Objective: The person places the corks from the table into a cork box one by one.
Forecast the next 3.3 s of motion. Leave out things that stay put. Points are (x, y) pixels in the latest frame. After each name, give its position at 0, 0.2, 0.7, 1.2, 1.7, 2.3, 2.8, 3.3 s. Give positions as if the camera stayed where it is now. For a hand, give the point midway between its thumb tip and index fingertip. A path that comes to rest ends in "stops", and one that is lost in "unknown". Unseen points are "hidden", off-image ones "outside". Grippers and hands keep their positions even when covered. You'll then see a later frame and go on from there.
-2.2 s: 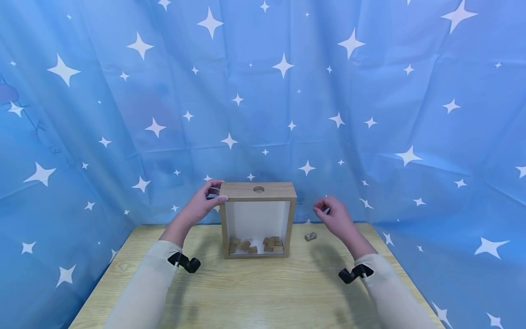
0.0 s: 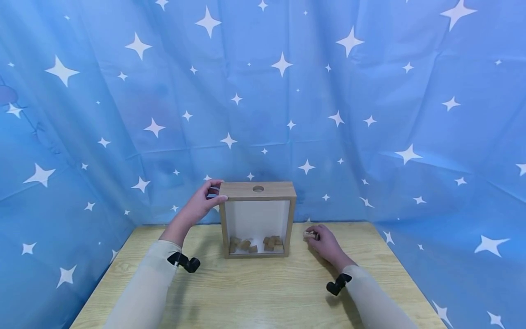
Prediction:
beige wine cork: (310, 235) (309, 230) (308, 222) (309, 210) (307, 198) (301, 187) (285, 184) (271, 184)
right hand: (314, 235) (311, 232) (310, 222) (313, 211) (314, 200) (311, 189) (296, 184) (284, 182)

